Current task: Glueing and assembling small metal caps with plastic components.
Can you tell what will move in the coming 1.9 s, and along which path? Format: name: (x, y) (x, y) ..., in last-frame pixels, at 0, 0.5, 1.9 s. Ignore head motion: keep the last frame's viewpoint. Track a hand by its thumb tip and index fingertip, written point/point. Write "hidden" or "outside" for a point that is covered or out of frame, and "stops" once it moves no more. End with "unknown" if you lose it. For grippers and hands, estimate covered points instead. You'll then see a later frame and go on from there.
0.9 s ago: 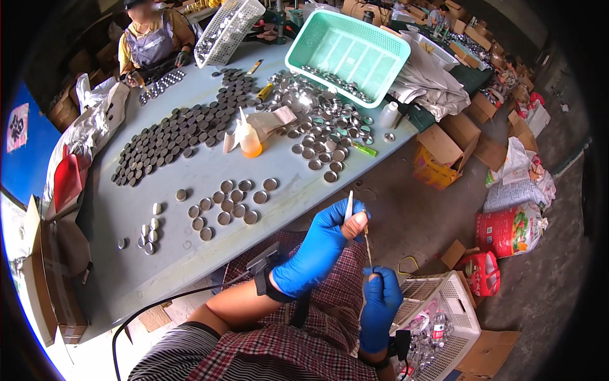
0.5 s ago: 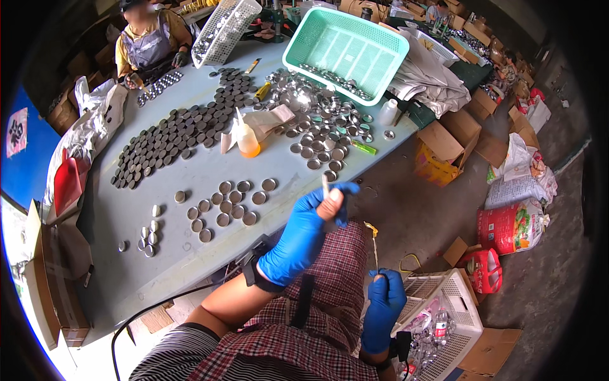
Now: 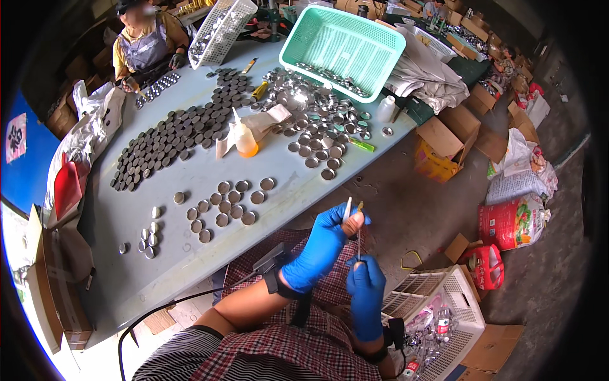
white plastic glue nozzle: (347, 210) (377, 191) (427, 127)
thin metal rod: (360, 238) (382, 230) (422, 281)
left hand: (362, 215)/(367, 220) (389, 198)/(391, 201) (427, 134)/(423, 134)
right hand: (359, 263)/(352, 265) (380, 251)/(368, 258) (427, 273)/(426, 266)

